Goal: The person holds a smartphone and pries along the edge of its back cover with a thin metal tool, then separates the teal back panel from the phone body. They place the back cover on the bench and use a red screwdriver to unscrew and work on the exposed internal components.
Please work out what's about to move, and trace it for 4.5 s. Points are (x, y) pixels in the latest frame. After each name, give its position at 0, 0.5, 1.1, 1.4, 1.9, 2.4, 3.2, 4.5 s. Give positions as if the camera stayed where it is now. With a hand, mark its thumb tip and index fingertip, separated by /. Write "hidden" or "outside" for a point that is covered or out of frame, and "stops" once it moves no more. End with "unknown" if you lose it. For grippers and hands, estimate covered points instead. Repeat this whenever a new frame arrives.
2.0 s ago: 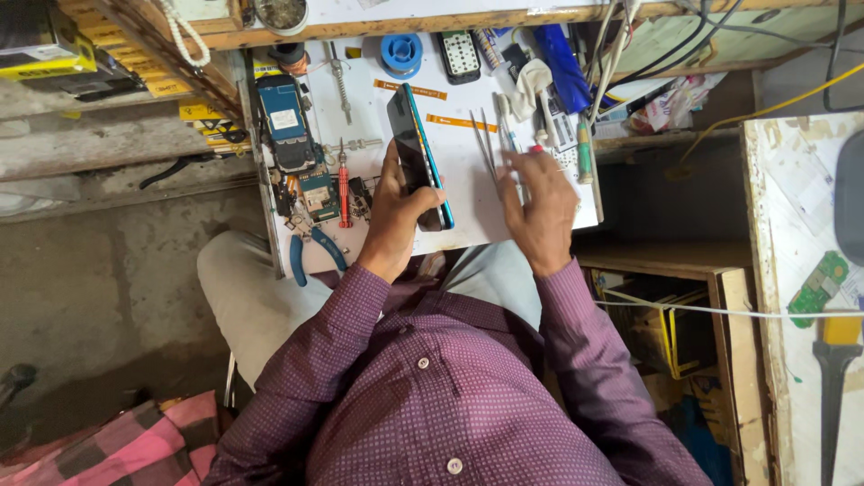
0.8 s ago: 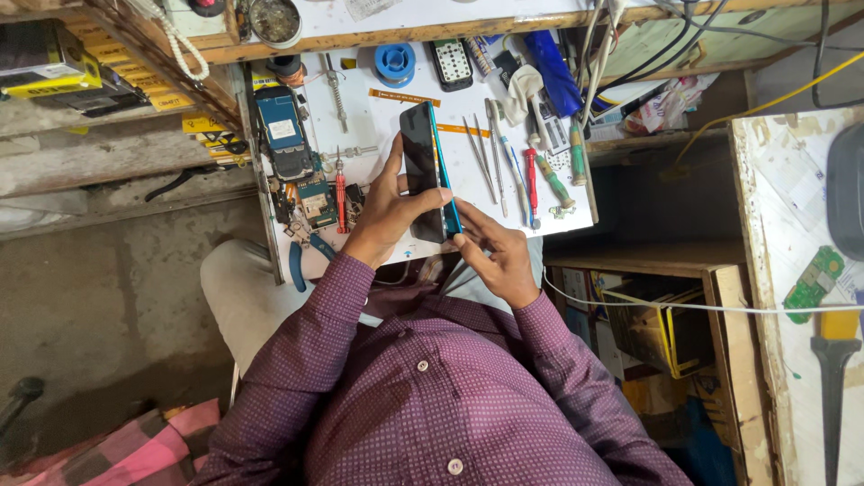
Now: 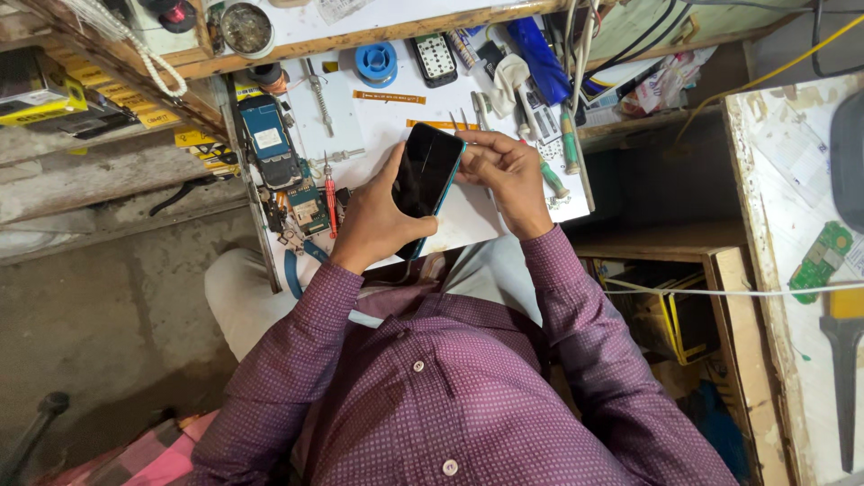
black smartphone body: (423, 186) (419, 196) (417, 200) (416, 202) (390, 161) (405, 171) (419, 174) (418, 174)
teal phone back cover: (443, 193) (438, 211) (436, 217) (435, 218) (415, 161) (390, 177) (404, 183) (398, 187)
left hand: (432, 222)/(398, 141) (425, 238)/(395, 149) (412, 245)/(404, 151) (405, 246)/(405, 150) (422, 179)/(355, 124) (390, 181)/(371, 107) (409, 197)/(365, 109) (415, 213)/(346, 124)
right hand: (469, 156)/(461, 136) (470, 170)/(461, 161) (473, 178)/(470, 180) (473, 183)/(469, 183) (430, 218)/(438, 158) (456, 204)/(438, 164) (428, 232)/(428, 147) (422, 240)/(442, 141)

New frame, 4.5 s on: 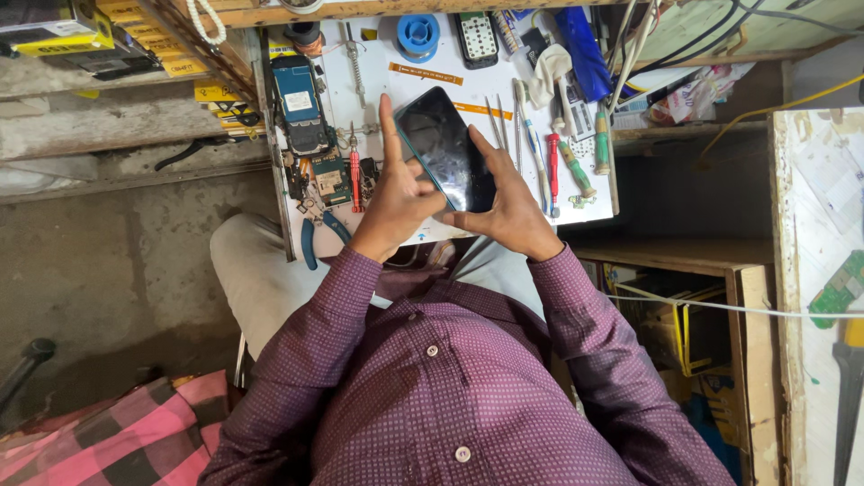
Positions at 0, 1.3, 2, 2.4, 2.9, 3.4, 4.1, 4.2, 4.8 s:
black smartphone body: (447, 157) (453, 166) (461, 174) (467, 181) (446, 150) (430, 154) (431, 162) (432, 162) (438, 181)
teal phone back cover: (425, 167) (436, 183) (443, 194) (453, 205) (454, 179) (456, 151) (456, 161) (455, 161) (456, 195)
left hand: (439, 196)/(380, 96) (398, 147)/(405, 129) (401, 155)/(411, 145) (406, 165)/(416, 163) (469, 157)/(408, 108) (457, 167)/(409, 110) (455, 188)/(394, 113) (452, 188)/(398, 115) (443, 217)/(417, 132)
right hand: (443, 224)/(475, 125) (460, 227)/(472, 135) (471, 234)/(474, 140) (486, 240)/(478, 149) (441, 214)/(481, 130) (466, 224)/(465, 157) (464, 234)/(461, 160) (461, 237)/(460, 163) (488, 149)/(478, 126)

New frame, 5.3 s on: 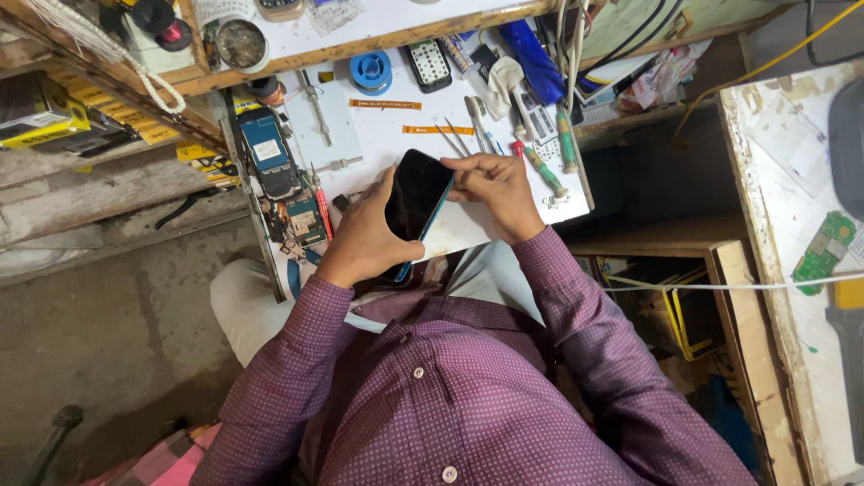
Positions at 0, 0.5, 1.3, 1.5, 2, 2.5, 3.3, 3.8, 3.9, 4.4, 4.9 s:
black smartphone body: (410, 211) (410, 210) (400, 197) (404, 195) (402, 199) (405, 199) (398, 201) (410, 207) (410, 208) (413, 215) (410, 205)
teal phone back cover: (429, 221) (427, 223) (417, 196) (420, 193) (424, 201) (425, 198) (407, 207) (427, 207) (430, 208) (437, 219) (432, 209)
left hand: (419, 249)/(386, 166) (413, 247)/(390, 159) (407, 220)/(405, 149) (411, 212)/(409, 146) (408, 223)/(409, 153) (430, 202)/(415, 149) (420, 185)/(407, 147) (442, 216)/(412, 159) (441, 219)/(413, 163) (443, 235)/(427, 174) (442, 223)/(416, 158)
right hand: (461, 174)/(444, 163) (460, 173)/(450, 173) (407, 233)/(420, 166) (407, 237)/(423, 166) (412, 250)/(429, 167) (407, 246)/(434, 162) (426, 213)/(432, 158) (451, 178)/(439, 162) (453, 178)/(440, 167) (468, 188)/(455, 184) (469, 182)/(454, 155)

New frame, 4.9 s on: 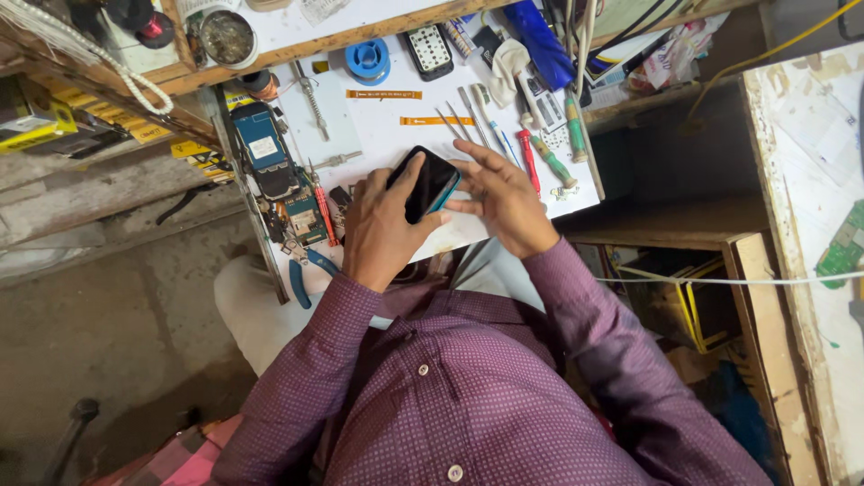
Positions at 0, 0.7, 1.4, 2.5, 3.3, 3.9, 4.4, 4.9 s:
black smartphone body: (413, 200) (407, 197) (404, 199) (408, 182) (417, 182) (424, 181) (425, 184) (420, 188)
teal phone back cover: (436, 204) (427, 199) (430, 197) (427, 182) (416, 182) (398, 186) (395, 195) (392, 203)
left hand: (447, 218)/(418, 151) (435, 196)/(386, 136) (426, 205)/(377, 141) (433, 180)/(385, 127) (421, 180)/(373, 124) (430, 190)/(379, 139) (421, 205)/(398, 149) (409, 212)/(390, 149)
right hand: (473, 174)/(457, 146) (438, 215)/(452, 159) (426, 224)/(440, 160) (439, 203)/(423, 168) (418, 208)/(434, 148) (439, 197)/(427, 160) (445, 199)/(439, 157) (450, 199)/(443, 156)

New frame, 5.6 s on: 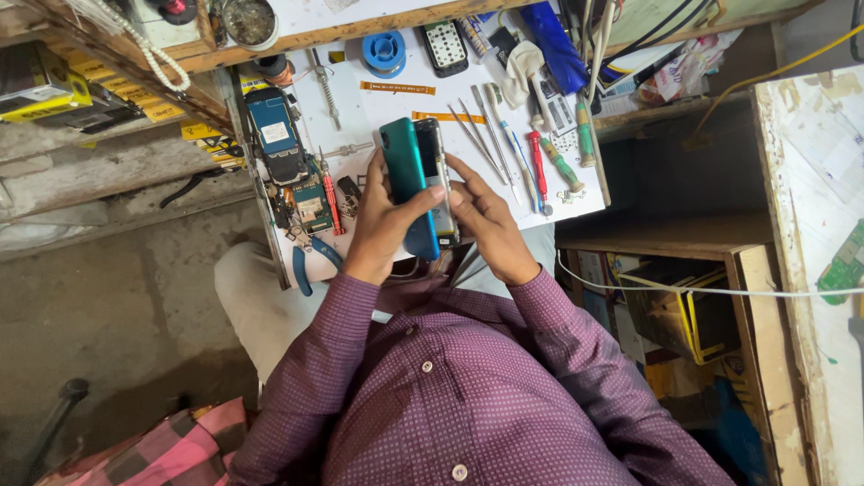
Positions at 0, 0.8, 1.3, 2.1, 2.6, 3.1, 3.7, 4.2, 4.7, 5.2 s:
black smartphone body: (436, 181) (418, 193) (407, 201) (416, 201) (423, 209) (427, 212) (430, 212) (430, 213) (428, 215) (433, 222)
teal phone back cover: (409, 188) (416, 191) (414, 190) (435, 186) (442, 183) (450, 194) (460, 200) (457, 202) (453, 205) (462, 210)
left hand: (439, 192)/(402, 144) (355, 156)/(426, 135) (347, 161)/(424, 136) (357, 161)/(426, 135) (383, 164)/(435, 145) (390, 169)/(438, 153) (392, 170)/(443, 151) (393, 167)/(443, 147) (391, 169)/(438, 144) (398, 170)/(445, 147)
right hand: (451, 196)/(447, 157) (435, 207)/(444, 156) (412, 243)/(430, 175) (448, 234)/(451, 186) (436, 220)/(423, 196) (423, 193)/(422, 179) (431, 198)/(423, 185) (427, 198)/(417, 187) (418, 206)/(415, 188) (424, 206)/(421, 188)

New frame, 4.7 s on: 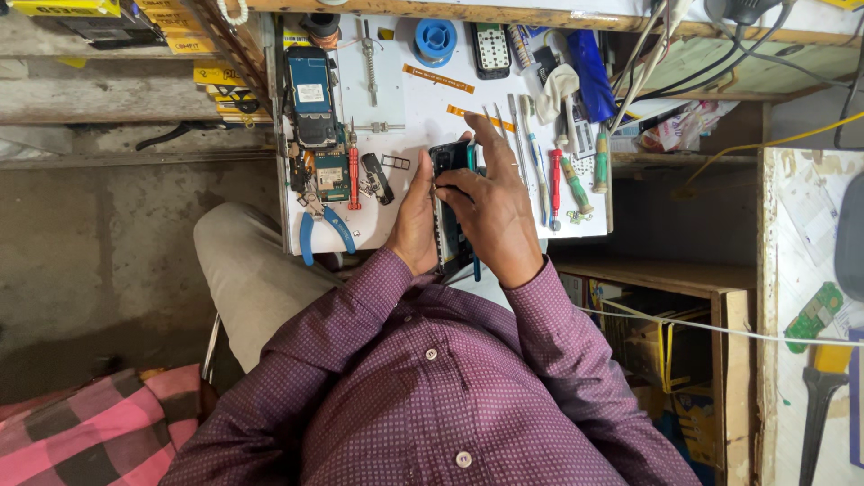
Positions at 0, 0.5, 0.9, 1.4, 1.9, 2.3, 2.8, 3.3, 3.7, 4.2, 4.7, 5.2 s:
black smartphone body: (445, 208) (448, 215) (444, 211) (438, 214) (431, 201) (423, 203) (418, 191) (427, 198) (438, 190) (465, 153) (456, 155) (449, 158)
teal phone back cover: (474, 203) (482, 208) (475, 217) (458, 204) (446, 186) (447, 186) (454, 186) (460, 197) (472, 213) (490, 201) (488, 201) (483, 203)
left hand: (420, 155)/(468, 141) (428, 157)/(473, 145) (421, 155)/(463, 143) (426, 158)/(464, 154) (387, 143)/(449, 120) (376, 140)/(443, 126) (421, 164)/(440, 123) (438, 203)/(453, 130) (456, 198)/(468, 155) (440, 169)/(436, 157) (442, 169)/(442, 153) (435, 171)/(435, 160)
right hand: (441, 196)/(443, 178) (446, 197)/(449, 179) (433, 203)/(444, 153) (432, 224)/(456, 157) (435, 248)/(480, 170) (443, 242)/(485, 168) (435, 240)/(476, 182) (467, 222)/(503, 169) (470, 226)/(477, 187) (483, 215)/(497, 184) (481, 216)/(495, 185) (479, 219)/(491, 189)

